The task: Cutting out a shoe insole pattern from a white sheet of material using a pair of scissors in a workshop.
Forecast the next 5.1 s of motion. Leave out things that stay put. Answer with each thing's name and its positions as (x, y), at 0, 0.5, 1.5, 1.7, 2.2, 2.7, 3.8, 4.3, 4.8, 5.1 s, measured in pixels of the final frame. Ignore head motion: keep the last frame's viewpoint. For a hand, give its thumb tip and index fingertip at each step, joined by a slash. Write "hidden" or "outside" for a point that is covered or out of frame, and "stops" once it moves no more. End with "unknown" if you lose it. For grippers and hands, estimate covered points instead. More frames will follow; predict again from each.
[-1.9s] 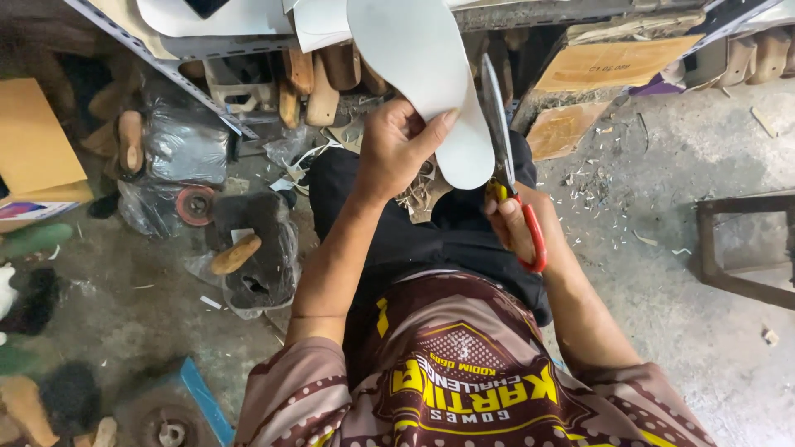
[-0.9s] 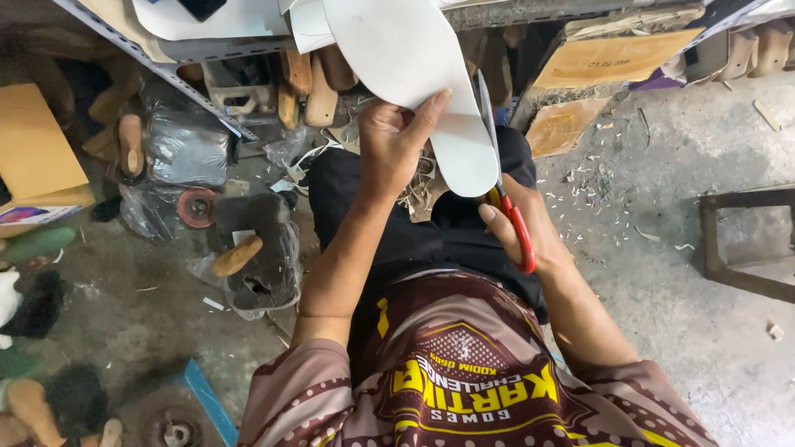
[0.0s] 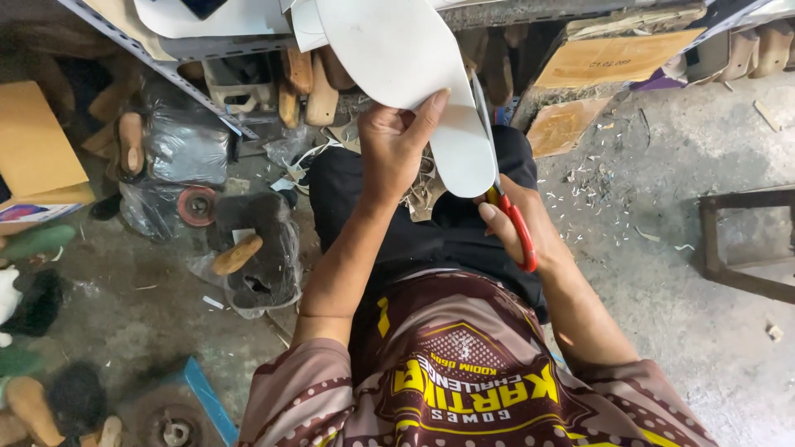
white insole cutout with rounded heel: (422, 77) (433, 88) (435, 108) (439, 113) (440, 115) (440, 114) (443, 118) stops
scissors with red and yellow handles: (498, 180) (521, 168) (502, 177) (504, 177) stops
left hand: (446, 102)/(444, 89) (455, 106)/(453, 105) (449, 103)/(439, 80) (455, 107)/(443, 84) (456, 111)/(444, 85) (454, 112)/(444, 92) (462, 114)/(449, 93) (467, 122)/(455, 102) stops
right hand: (480, 205)/(484, 212) (496, 185)/(492, 209) (480, 203)/(493, 211) (483, 204)/(489, 203) (484, 206)/(491, 212) (481, 209)/(490, 213) (498, 209)/(496, 217) (496, 205)/(503, 216) (489, 207)/(497, 217) (497, 207)/(505, 217)

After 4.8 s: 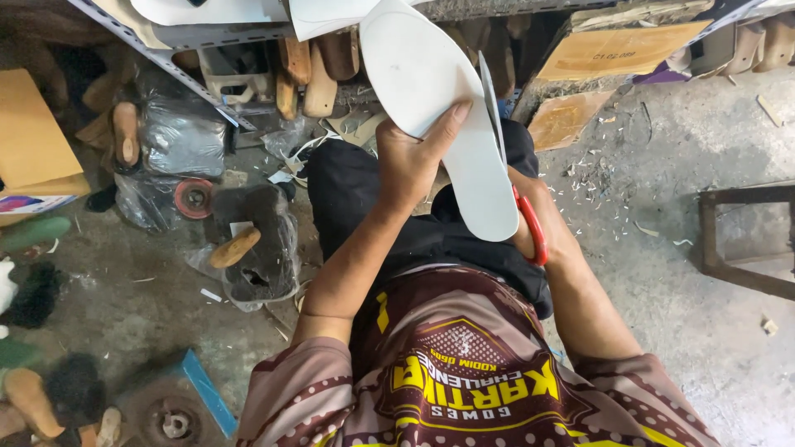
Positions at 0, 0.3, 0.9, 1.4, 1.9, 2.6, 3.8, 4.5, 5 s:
white insole cutout with rounded heel: (447, 115) (448, 115) (445, 116) (442, 116) (440, 114) (447, 124) (449, 140) (454, 155) (447, 150)
left hand: (467, 113)/(457, 97) (469, 112)/(457, 96) (467, 113)/(456, 96) (460, 115)/(452, 101) (431, 83)/(429, 62) (441, 93)/(440, 74) (450, 107)/(453, 94) (465, 129)/(463, 128) (447, 100)/(450, 106)
right hand: (491, 203)/(499, 212) (499, 202)/(507, 213) (503, 201)/(510, 215) (502, 193)/(508, 204) (471, 196)/(486, 210) (495, 200)/(481, 211) (499, 193)/(483, 212) (505, 195)/(481, 203) (496, 198)/(480, 214)

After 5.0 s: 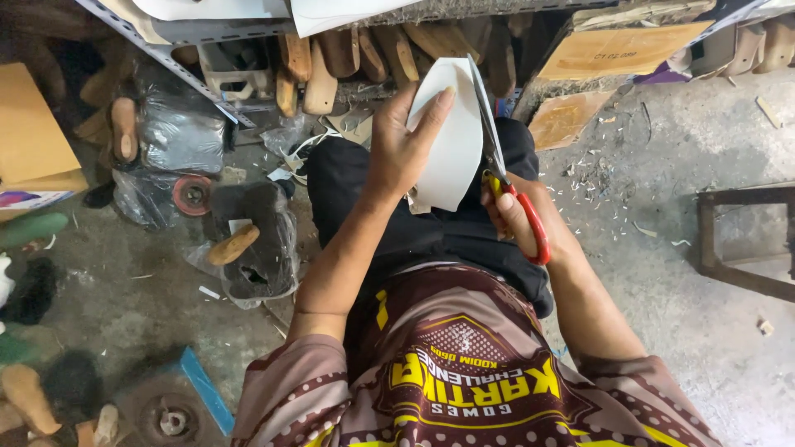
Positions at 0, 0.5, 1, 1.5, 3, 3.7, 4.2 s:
white insole cutout with rounded heel: (450, 147) (449, 157) (451, 157) (441, 157) (421, 116) (403, 123) (391, 122)
left hand: (451, 96)/(453, 102) (461, 101)/(458, 120) (462, 101)/(456, 127) (463, 106)/(452, 134) (462, 127)/(468, 142) (465, 113)/(483, 135) (461, 111)/(478, 154)
right hand: (499, 195)/(482, 212) (501, 204)/(481, 205) (505, 196)/(483, 206) (507, 199)/(501, 224) (502, 188)/(475, 196) (508, 188)/(475, 192) (508, 189)/(479, 200)

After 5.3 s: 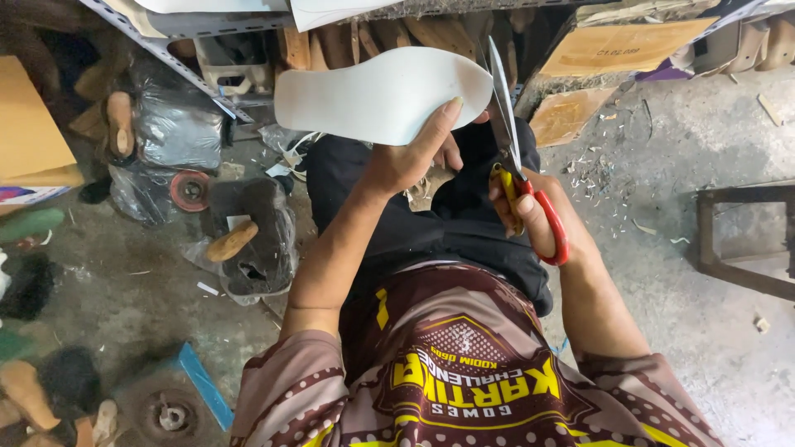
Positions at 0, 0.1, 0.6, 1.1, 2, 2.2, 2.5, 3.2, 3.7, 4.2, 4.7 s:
white insole cutout with rounded heel: (385, 97) (385, 97) (388, 99) (374, 88) (413, 107) (405, 80) (396, 77) (440, 115) (474, 125) (456, 42) outside
scissors with red and yellow handles: (514, 166) (514, 167) (515, 165) (514, 169) (542, 120) (535, 135) (523, 179) (550, 158) (609, 143) (550, 125) (510, 139)
left hand: (463, 114)/(474, 143) (460, 109)/(469, 153) (460, 112)/(471, 150) (448, 116)/(467, 118) (464, 128)/(472, 133) (446, 105)/(442, 92) (451, 114)/(441, 106) (468, 146)/(467, 144) (378, 91)/(386, 91) (390, 42)/(398, 22) outside
right hand: (519, 201)/(491, 205) (520, 201)/(491, 203) (516, 194)/(495, 202) (515, 194)/(501, 215) (492, 146)/(498, 168) (486, 155)/(494, 191) (516, 211)/(493, 201) (495, 188)/(513, 205) (553, 148)/(557, 158) (525, 131)/(528, 139) (495, 148)/(500, 159)

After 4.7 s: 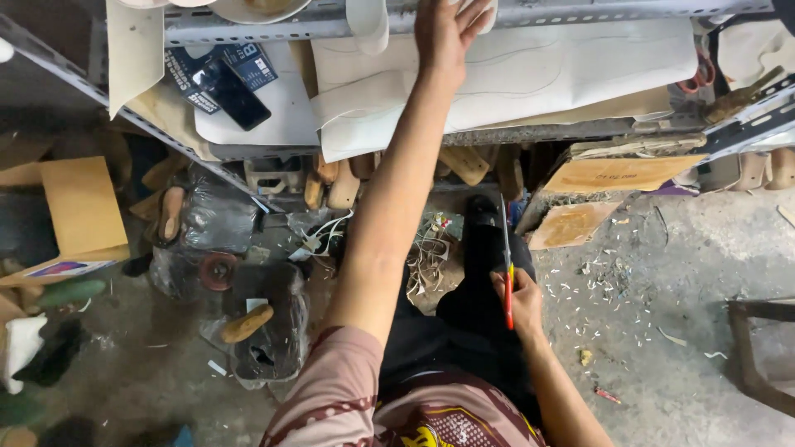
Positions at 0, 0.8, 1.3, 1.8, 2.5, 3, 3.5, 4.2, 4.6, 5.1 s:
left hand: outside (454, 126)/(454, 136) (283, 141)/(274, 127) (267, 125)/(260, 116) (251, 89)/(203, 101) (245, 83)/(201, 97) (249, 86)/(202, 97) stops

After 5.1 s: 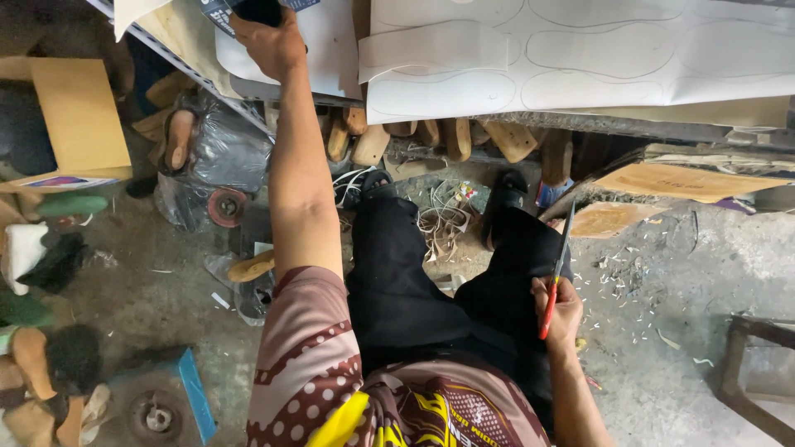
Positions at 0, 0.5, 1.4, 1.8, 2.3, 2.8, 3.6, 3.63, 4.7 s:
scissors with red and yellow handles: (556, 274) (555, 275) (539, 268) (539, 278) (513, 299) (551, 323) (511, 399) (511, 401) (521, 403)
black smartphone: (257, 10) (272, 44) stops
white rough-cut insole piece with square ends: (435, 48) (435, 48) (451, 54) (433, 250) (467, 265) (470, 223) (468, 240) (467, 239) (494, 263)
left hand: (285, 10)/(231, 13) (432, 62)/(412, 19) (439, 84)/(412, 52) (432, 260)/(428, 240) (473, 329)/(467, 306) (474, 333)/(479, 331) (483, 329)/(482, 295) (485, 329)/(484, 297) (494, 352)/(500, 319)
right hand: (535, 282)/(536, 288) (533, 284)/(535, 290) (524, 279)/(531, 279) (518, 283)/(521, 298) (474, 317)/(487, 306) (500, 338)/(510, 324) (500, 435)/(481, 389) (501, 437)/(482, 390) outside/(484, 389)

